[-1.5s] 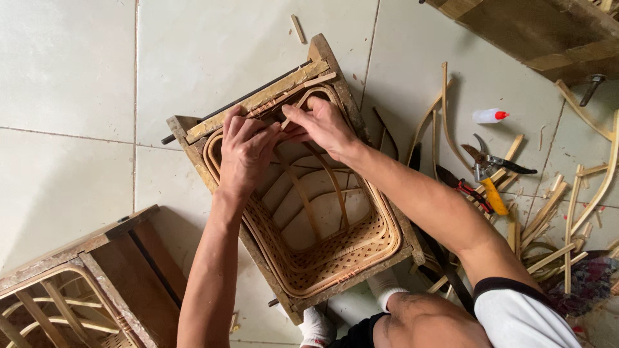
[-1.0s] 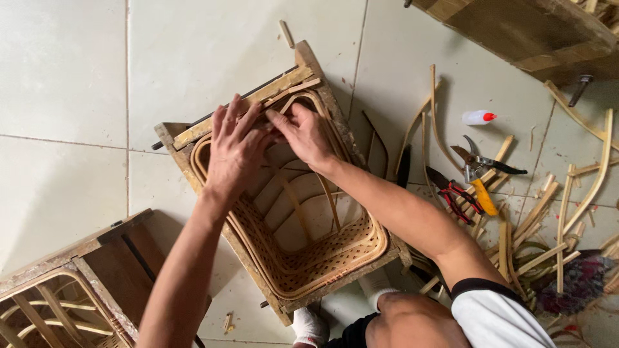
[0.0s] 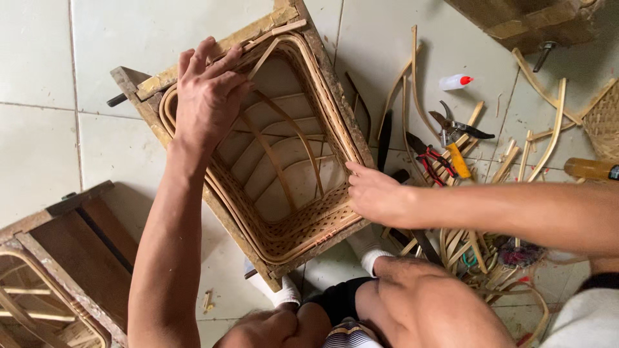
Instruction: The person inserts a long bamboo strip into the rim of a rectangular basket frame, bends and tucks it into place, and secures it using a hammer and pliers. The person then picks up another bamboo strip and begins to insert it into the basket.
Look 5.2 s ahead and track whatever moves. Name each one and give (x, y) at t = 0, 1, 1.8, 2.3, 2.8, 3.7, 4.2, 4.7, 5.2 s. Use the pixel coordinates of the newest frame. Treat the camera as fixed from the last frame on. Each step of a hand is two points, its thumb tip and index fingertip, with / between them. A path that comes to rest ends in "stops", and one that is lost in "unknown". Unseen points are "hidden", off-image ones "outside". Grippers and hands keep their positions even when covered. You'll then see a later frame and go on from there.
woven basket in wooden frame: (256, 145) (269, 144) (269, 149) (264, 147) (264, 149) (262, 149) (264, 141) (265, 143) (261, 146)
ball-peen hammer: (424, 242) (424, 242) (424, 242) (424, 242) (424, 242) (443, 199) (368, 247) (406, 236) (433, 229)
left hand: (247, 82)/(246, 77) (242, 73)/(249, 73) (245, 85)/(243, 73) (237, 79)/(232, 77) (241, 80)/(234, 77) (230, 80)/(229, 77) (232, 74)/(231, 72) (235, 75)/(233, 72) (236, 77)/(232, 75)
right hand: (368, 206)/(373, 205) (304, 262)/(280, 245) (301, 134)/(310, 89) (315, 121)/(338, 76) (403, 180)/(401, 168) (424, 204)/(431, 192) (357, 261)/(343, 237) (387, 241)/(375, 218) (412, 228)/(402, 204)

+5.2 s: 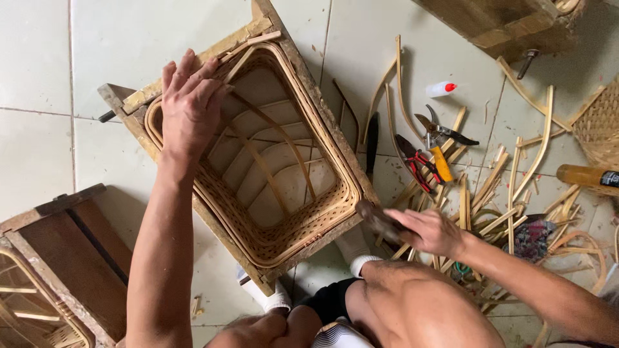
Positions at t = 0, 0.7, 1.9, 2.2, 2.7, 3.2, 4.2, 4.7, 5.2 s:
woven basket in wooden frame: (250, 153) (251, 154) (258, 153) (258, 154) (258, 157) (257, 154) (279, 145) (272, 151) (264, 154)
ball-peen hammer: (411, 232) (408, 187) (325, 237) (392, 166) (324, 52) (353, 63) (214, 112) (223, 103) (380, 69)
left hand: (225, 86)/(220, 85) (229, 82)/(224, 79) (227, 79)/(222, 72) (225, 80)/(221, 73) (225, 84)/(219, 78) (224, 82)/(219, 73) (241, 78)/(238, 70) (233, 80)/(232, 50) (228, 82)/(227, 73)
right hand: (399, 233)/(389, 209) (374, 200)/(365, 174) (302, 240)/(294, 219) (361, 155)/(355, 135) (296, 35)/(292, 39) (319, 31)/(327, 24) (175, 108)/(170, 86) (176, 93)/(170, 70) (349, 35)/(349, 15)

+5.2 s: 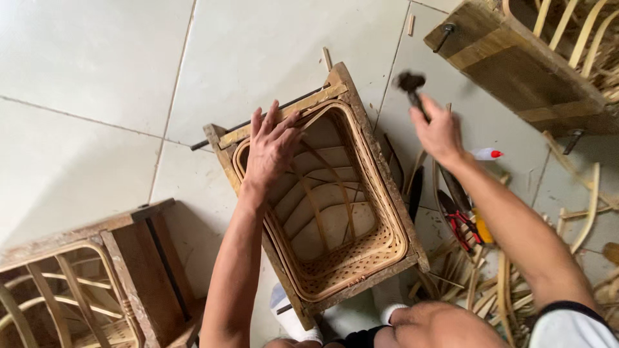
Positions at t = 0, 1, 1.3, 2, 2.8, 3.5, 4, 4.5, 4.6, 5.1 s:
ball-peen hammer: (433, 135) (415, 144) stops
long curved bamboo strip: (443, 137) (443, 137) (443, 137) (443, 137) (443, 137) (443, 137) (456, 151) (495, 177) (463, 178) (360, 180)
left hand: (299, 133)/(300, 125) (292, 142)/(288, 138) (291, 143)/(288, 139) (285, 141)/(277, 130) (282, 146)/(277, 132) (282, 144)/(279, 128) stops
right hand: (409, 105)/(411, 88) (280, 250)/(288, 233) (258, 239)/(253, 229) (277, 214)/(271, 207) (360, 178)/(340, 167) (392, 109)/(385, 105) (433, 122)/(448, 124) (455, 98)/(454, 73) (380, 122)/(375, 98) (315, 136)/(306, 119)

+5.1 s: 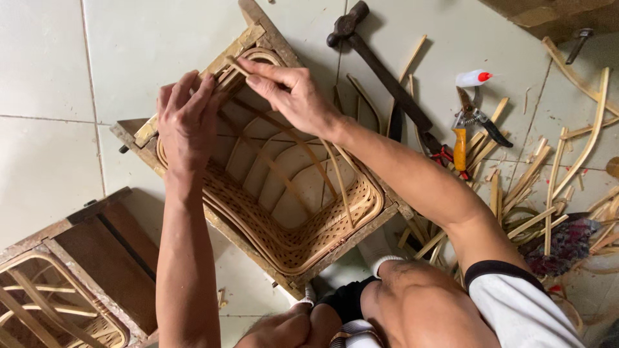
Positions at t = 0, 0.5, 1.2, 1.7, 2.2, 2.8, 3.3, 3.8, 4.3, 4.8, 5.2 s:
woven basket in wooden frame: (271, 162) (272, 162) (274, 162) (275, 162) (239, 167) (254, 167) (274, 169) (278, 172) (275, 169) stops
ball-peen hammer: (383, 73) (383, 73) (383, 73) (383, 73) (383, 73) (390, 43) (274, 234) (242, 256) (234, 261) stops
long curved bamboo strip: (314, 130) (325, 138) (323, 143) (249, 126) stops
left hand: (218, 96)/(212, 80) (215, 93)/(215, 63) (212, 98)/(224, 70) (201, 113)/(172, 106) (149, 184)/(136, 194) (159, 197)/(144, 208) (190, 211)/(168, 219) (189, 214)/(170, 216) (188, 213)/(168, 216) stops
right hand: (254, 83)/(238, 63) (250, 101)/(241, 84) (252, 113)/(249, 89) (383, 209)/(386, 163) (382, 135)/(373, 116) (356, 29)/(368, 35) (254, 186)/(236, 201) (224, 212)/(206, 226) (216, 208)/(205, 228) (215, 206)/(205, 224) (210, 208)/(206, 228)

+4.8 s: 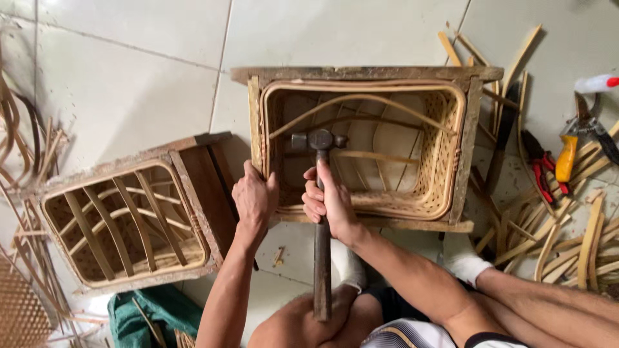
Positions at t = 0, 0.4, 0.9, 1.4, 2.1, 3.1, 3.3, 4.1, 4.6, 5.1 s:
woven basket in wooden frame: (361, 150) (359, 147) (366, 140) (369, 137) (371, 140) (366, 139) (364, 145) (349, 163) (341, 160) (342, 161)
ball-peen hammer: (322, 215) (324, 217) (300, 157) (335, 223) (311, 231) (351, 215) (375, 161) (529, 154) (539, 189) (534, 242)
left hand: (273, 173)/(257, 172) (272, 170)/(255, 170) (276, 151)/(257, 146) (284, 146)/(262, 148) (283, 147)/(264, 153) (278, 152)/(260, 151) (281, 160)/(265, 161) (370, 120)/(357, 74) (403, 110)/(376, 91) (330, 106)/(326, 82)
right hand: (309, 166)/(295, 182) (306, 167)/(295, 185) (272, 148)/(282, 141) (310, 227)/(302, 202) (283, 231)/(282, 210) (326, 211)/(319, 191) (347, 139)/(339, 121) (488, 133)/(478, 127) (491, 172)/(489, 156) (508, 238)/(522, 221)

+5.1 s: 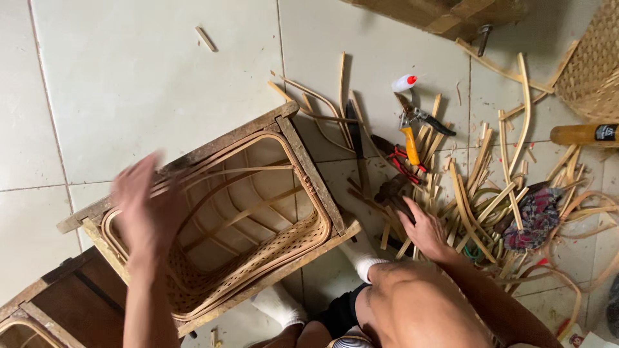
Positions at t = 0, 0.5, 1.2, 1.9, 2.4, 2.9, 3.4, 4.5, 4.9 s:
woven basket in wooden frame: (215, 220) (212, 224) (246, 197) (249, 189) (248, 192) (238, 195) (246, 190) (218, 217) (213, 222)
ball-peen hammer: (411, 213) (394, 198) stops
red-handled pliers: (399, 159) (397, 156) (416, 129) (147, 207) (131, 213) (146, 227) (144, 228) (401, 171) (409, 184)
left hand: (180, 176)/(164, 158) (150, 267)/(100, 267) (147, 216)/(117, 215) (160, 197)/(114, 195) (159, 202)/(114, 197) (161, 250)/(135, 231) (170, 269)/(157, 253) (279, 276)/(266, 249) (277, 280)/(265, 244)
right hand: (400, 214)/(404, 196) (400, 183)/(400, 173) (418, 141)/(426, 141) (193, 210)/(201, 201) (185, 206)/(197, 199) (197, 217)/(209, 209) (197, 215)/(207, 209) (406, 189)/(415, 176) (381, 143)/(384, 138)

